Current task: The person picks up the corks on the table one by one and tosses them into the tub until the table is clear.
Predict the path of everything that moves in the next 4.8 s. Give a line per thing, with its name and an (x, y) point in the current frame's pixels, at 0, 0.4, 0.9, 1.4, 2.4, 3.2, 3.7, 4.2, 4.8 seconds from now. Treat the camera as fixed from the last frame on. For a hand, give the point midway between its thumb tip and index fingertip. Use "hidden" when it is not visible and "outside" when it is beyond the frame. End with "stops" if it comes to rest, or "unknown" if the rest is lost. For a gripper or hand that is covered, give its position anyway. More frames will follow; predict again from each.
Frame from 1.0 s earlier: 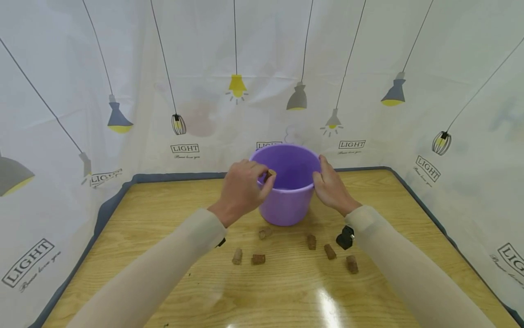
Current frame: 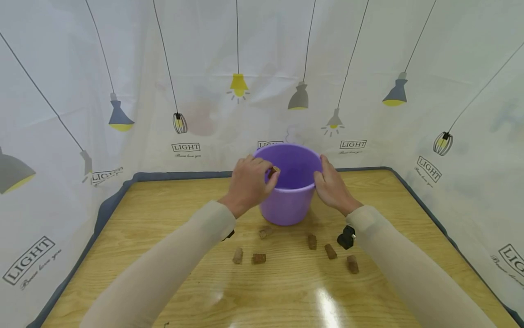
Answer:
left hand: (274, 173) (275, 172) (273, 170) (266, 172) (259, 183) (251, 196) (249, 208) (245, 221) (243, 238)

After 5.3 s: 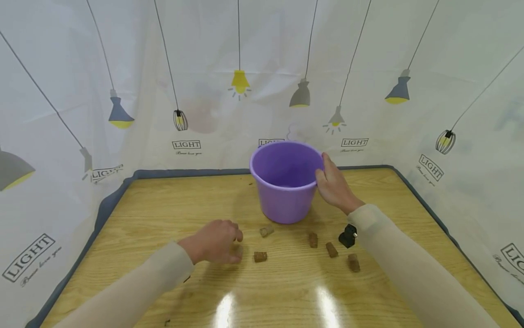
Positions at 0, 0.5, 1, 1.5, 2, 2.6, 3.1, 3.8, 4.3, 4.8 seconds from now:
light tan cork: (239, 251) (239, 251) (238, 251) (239, 250) (242, 245) (247, 237) (254, 220) (262, 198) (267, 187) (273, 177)
left hand: (242, 246) (239, 251) (238, 252) (238, 251) (243, 247) (250, 237) (257, 219) (268, 196) (270, 188) (274, 181)

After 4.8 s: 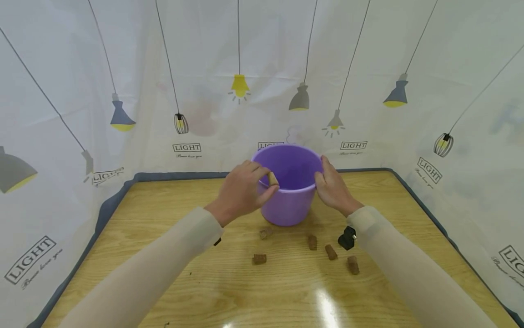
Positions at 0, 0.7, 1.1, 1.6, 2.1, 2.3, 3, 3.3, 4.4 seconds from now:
light tan cork: (273, 179) (278, 171) (279, 170) (280, 172) hidden hidden hidden hidden hidden
left hand: (274, 183) (280, 176) (280, 175) (281, 176) (282, 170) (281, 170) (273, 172) (272, 173) (260, 181)

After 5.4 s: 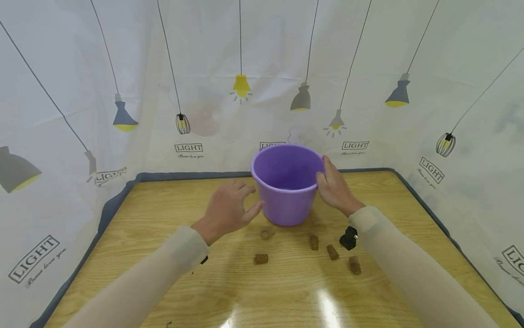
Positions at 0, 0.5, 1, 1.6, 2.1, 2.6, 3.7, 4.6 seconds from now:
left hand: (260, 197) (262, 205) (265, 213) (266, 218) (268, 224) (267, 229) stops

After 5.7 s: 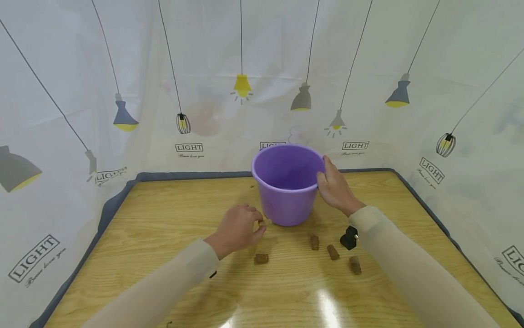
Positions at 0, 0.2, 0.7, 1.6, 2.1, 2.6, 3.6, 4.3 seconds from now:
light tan cork: (264, 223) (265, 222) (265, 216) (270, 205) (275, 191) (277, 183) (280, 174) (282, 173)
left hand: (264, 223) (265, 221) (266, 217) (270, 206) (271, 194) (274, 185) (278, 177) (281, 176)

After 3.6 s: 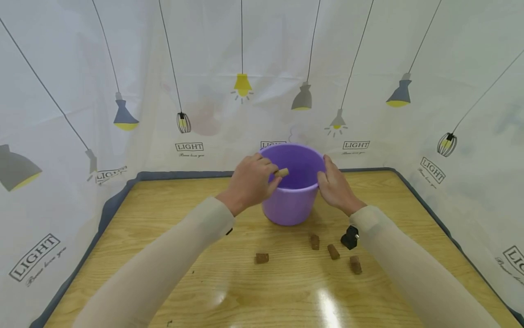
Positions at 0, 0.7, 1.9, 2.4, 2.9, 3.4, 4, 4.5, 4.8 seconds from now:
left hand: (278, 176) (281, 175) (278, 176) (276, 180) (273, 185) (270, 191) (268, 203) (269, 212) (268, 216)

